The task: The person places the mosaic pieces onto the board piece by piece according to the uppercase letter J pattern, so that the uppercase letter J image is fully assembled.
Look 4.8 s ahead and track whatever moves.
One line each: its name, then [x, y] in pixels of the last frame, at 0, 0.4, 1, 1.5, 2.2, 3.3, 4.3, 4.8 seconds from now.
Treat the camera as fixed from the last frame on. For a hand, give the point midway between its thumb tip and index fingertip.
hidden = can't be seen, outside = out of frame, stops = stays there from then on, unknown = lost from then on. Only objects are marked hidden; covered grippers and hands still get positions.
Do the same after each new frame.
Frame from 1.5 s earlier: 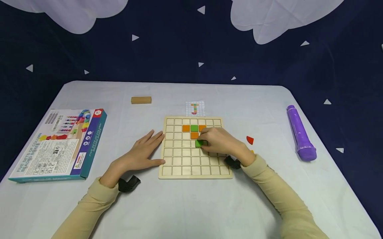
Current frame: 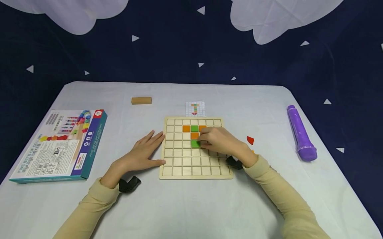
orange square tile: hidden hidden hidden [250, 153] [252, 154] [245, 146] [221, 147] [212, 148]
right hand: [201, 146] [216, 146] [240, 149] [250, 154] [253, 155] [246, 148] [221, 148] [212, 150]

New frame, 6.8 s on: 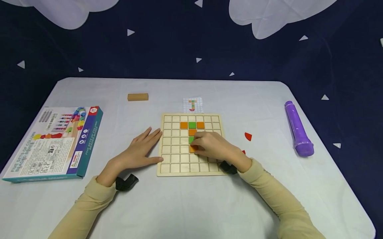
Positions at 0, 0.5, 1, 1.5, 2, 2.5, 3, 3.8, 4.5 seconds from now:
red quarter-circle tile: [248, 136] [248, 136] [248, 136] [248, 136] [248, 136] [248, 136] [249, 136] [247, 137] [239, 139]
right hand: [193, 151] [195, 151] [207, 150] [223, 150] [236, 149] [244, 142] [248, 137] [248, 138] [239, 140]

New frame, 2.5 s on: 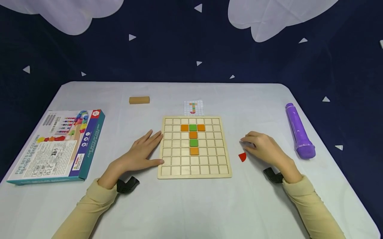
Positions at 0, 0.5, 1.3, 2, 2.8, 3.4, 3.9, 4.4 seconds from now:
red quarter-circle tile: [248, 138] [248, 138] [247, 139] [239, 141] [227, 144] [215, 147] [207, 150] [200, 151]
right hand: [244, 144] [249, 139] [248, 140] [239, 142] [227, 145] [215, 148] [208, 152] [202, 152]

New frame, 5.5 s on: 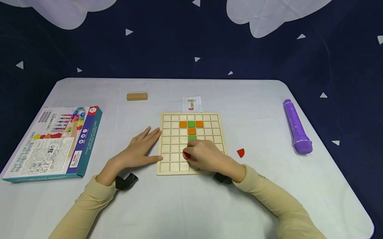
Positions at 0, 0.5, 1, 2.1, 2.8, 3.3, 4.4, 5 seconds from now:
right hand: [190, 158] [187, 158] [186, 158] [203, 153] [227, 151] [236, 151] [242, 156] [238, 154]

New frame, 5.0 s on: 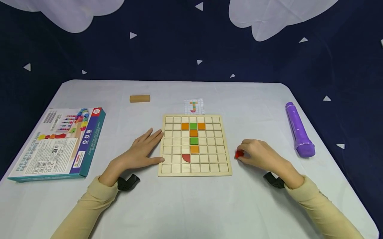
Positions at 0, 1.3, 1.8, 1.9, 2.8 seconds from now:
red quarter-circle tile: [239, 154] [216, 152] [205, 155] [203, 155] [194, 158]
right hand: [240, 157] [217, 155] [207, 158] [205, 158] [196, 160]

